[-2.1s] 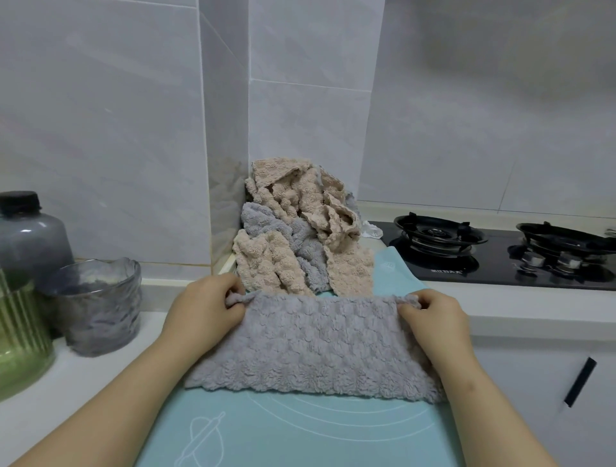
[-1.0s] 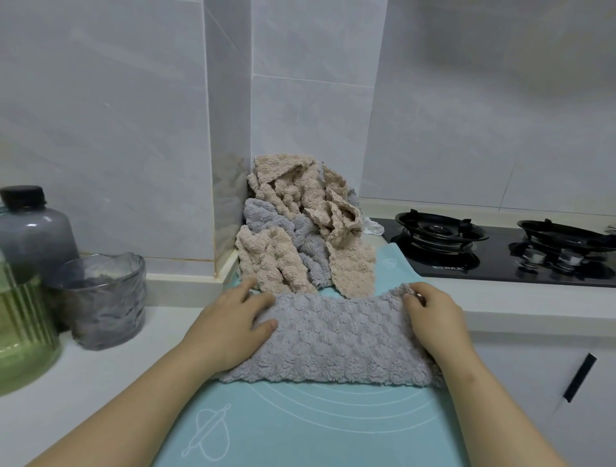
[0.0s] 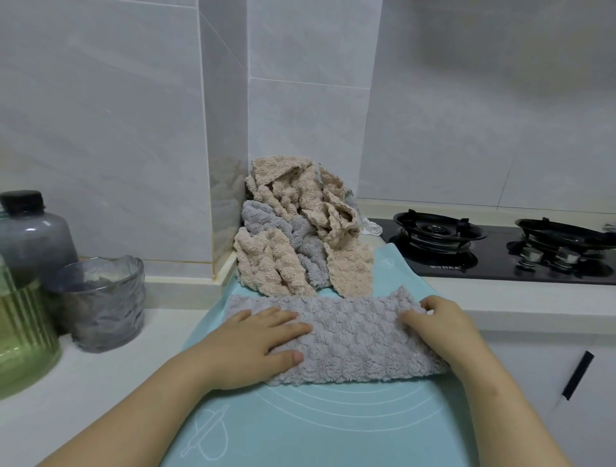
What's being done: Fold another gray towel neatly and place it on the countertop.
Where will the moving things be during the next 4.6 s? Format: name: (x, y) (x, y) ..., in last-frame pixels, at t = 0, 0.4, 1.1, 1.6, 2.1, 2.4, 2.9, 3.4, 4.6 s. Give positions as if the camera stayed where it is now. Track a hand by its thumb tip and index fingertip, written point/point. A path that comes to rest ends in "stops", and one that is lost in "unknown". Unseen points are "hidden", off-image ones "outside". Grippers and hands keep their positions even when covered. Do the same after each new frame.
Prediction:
gray textured towel: (335, 339) (306, 335) (276, 324) (271, 333) (276, 340) (274, 341) (277, 335) (279, 310) (348, 262)
left hand: (305, 347)/(316, 316) (259, 261)/(267, 259) (249, 293)/(246, 285) (249, 278)/(261, 259) (265, 321)/(263, 294) (263, 314)/(267, 291) (252, 311)/(260, 296) (262, 296)/(256, 270) (327, 262)/(326, 231)
right hand: (404, 317)/(412, 322) (329, 258)/(328, 257) (321, 278)/(322, 268) (292, 289)/(286, 268) (282, 326)/(284, 299) (281, 324)/(283, 299) (283, 317)/(303, 312) (293, 295)/(301, 277) (368, 263)/(367, 244)

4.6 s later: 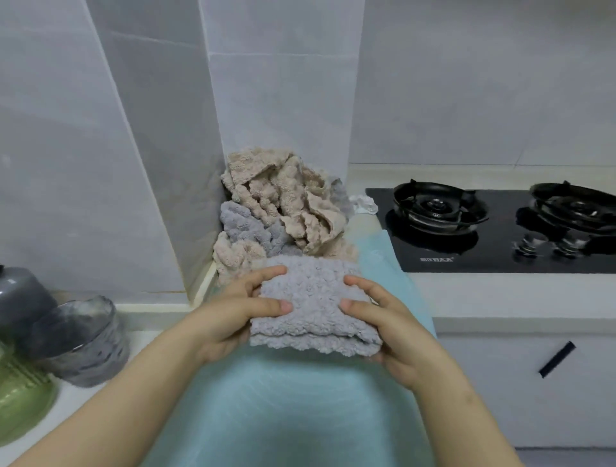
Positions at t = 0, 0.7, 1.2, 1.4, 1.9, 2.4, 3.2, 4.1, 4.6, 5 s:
gray textured towel: (314, 304) outside outside outside outside outside outside outside outside outside
left hand: (291, 306)/(293, 265) outside outside outside outside outside outside outside outside outside
right hand: (333, 308)/(336, 280) outside outside outside outside outside outside outside outside outside

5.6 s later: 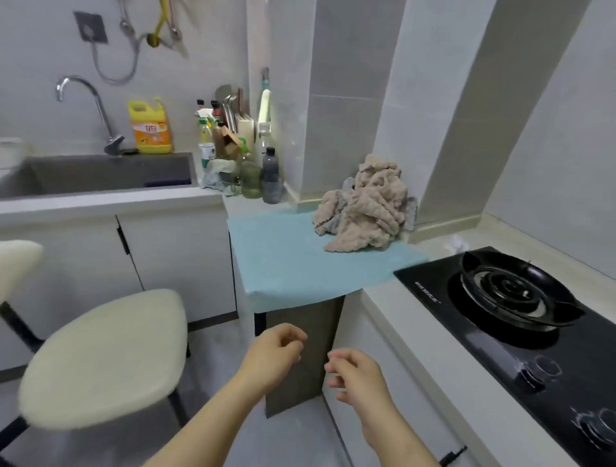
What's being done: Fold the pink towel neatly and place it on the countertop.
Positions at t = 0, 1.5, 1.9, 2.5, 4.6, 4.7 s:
pink scalloped towel: (354, 236) (350, 227) (342, 227) (323, 221) (302, 215) (293, 212)
crumpled pink towel: (373, 207) (373, 207) (370, 207) (348, 238) (362, 263) (362, 263)
left hand: (299, 342)/(309, 339) (315, 226)/(322, 219) (316, 228)/(322, 219) (307, 233)/(314, 212) (287, 205)/(301, 203) (288, 195)/(304, 194)
right hand: (333, 357)/(324, 355) (335, 242)/(329, 241) (329, 240)/(325, 240) (306, 230)/(300, 231) (299, 204)/(303, 209) (273, 201)/(291, 202)

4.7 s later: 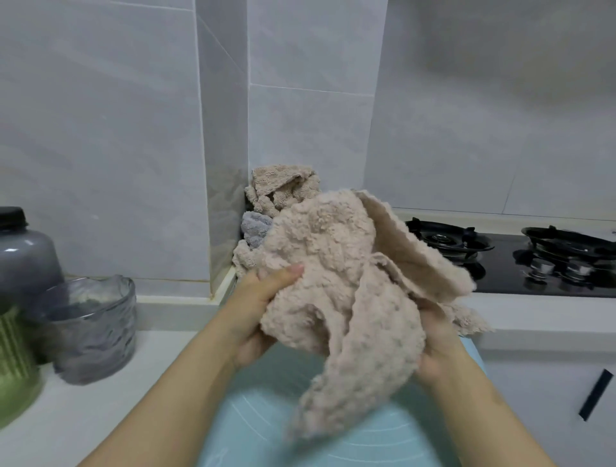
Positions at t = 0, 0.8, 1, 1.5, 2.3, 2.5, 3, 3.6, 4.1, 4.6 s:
pink scalloped towel: (351, 303) (313, 371) (306, 363) (307, 368) (309, 364) (306, 357) (314, 359) (336, 354) (336, 409) (329, 364)
left hand: (316, 275)/(318, 253) (253, 292)/(276, 251) (240, 286)/(264, 243) (300, 322)/(303, 294) (311, 349)/(320, 304) (304, 369)/(315, 339) outside/(314, 406) (222, 407)/(241, 371) outside/(224, 419) (246, 313)/(233, 325)
right hand: (387, 300)/(362, 279) (337, 310)/(326, 301) (349, 294)/(350, 273) (378, 308)/(363, 300) (333, 315)/(321, 317) (319, 361)/(304, 352) (361, 400)/(345, 406) (440, 381)/(424, 374) (490, 461)/(482, 465) (425, 332)/(430, 345)

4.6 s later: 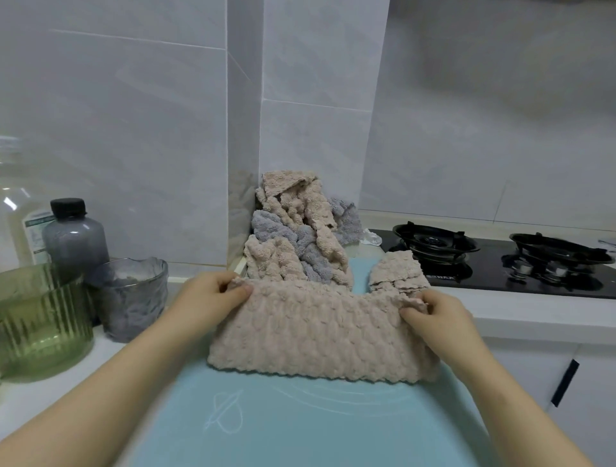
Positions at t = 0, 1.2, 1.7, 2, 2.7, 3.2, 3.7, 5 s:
pink scalloped towel: (324, 332) (322, 322) (325, 310) (326, 310) (327, 305) (328, 309) (329, 316) (303, 312)
left hand: (258, 289)/(247, 300) (271, 279)/(268, 272) (263, 260)/(261, 259) (259, 254)/(259, 253) (255, 275)/(256, 255) (267, 275)/(269, 264) (279, 303)/(280, 290) (291, 278)/(292, 292)
right hand: (404, 310)/(407, 320) (381, 307)/(369, 298) (397, 278)/(401, 276) (401, 273)/(404, 273) (396, 285)/(395, 282) (397, 294)/(402, 271) (395, 310)/(392, 287) (355, 269)/(347, 262)

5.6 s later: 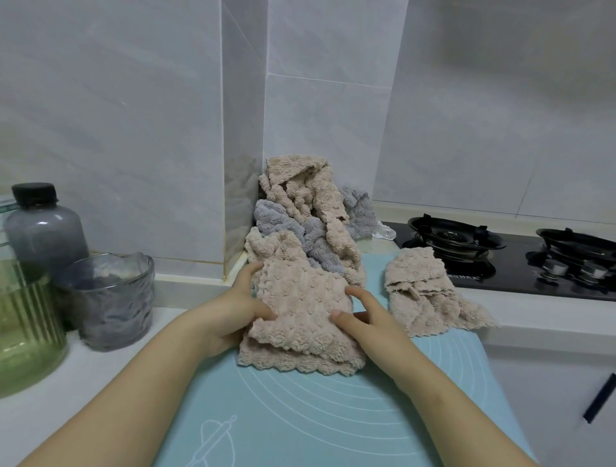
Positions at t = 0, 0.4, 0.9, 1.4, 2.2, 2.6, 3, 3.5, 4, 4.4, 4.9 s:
pink scalloped towel: (304, 318) (326, 317) (317, 335) (323, 337) (323, 337) (320, 333) (319, 328) (324, 307) (324, 312) (323, 311) (328, 308)
left hand: (275, 317)/(278, 264) (306, 310)/(308, 290) (308, 324)/(308, 279) (313, 315)/(319, 277) (315, 329)/(305, 294) (313, 329)/(302, 291) (319, 342)/(301, 289) (302, 283)/(297, 245) (307, 316)/(307, 275) (298, 316)/(312, 273) (309, 320)/(308, 269)
right hand: (325, 306)/(333, 282) (352, 303)/(347, 281) (315, 324)/(320, 284) (329, 313)/(329, 279) (333, 313)/(350, 294) (330, 319)/(342, 289) (332, 315)/(355, 260) (348, 296)/(369, 253) (342, 306)/(339, 284) (342, 306)/(341, 276) (348, 311)/(347, 284)

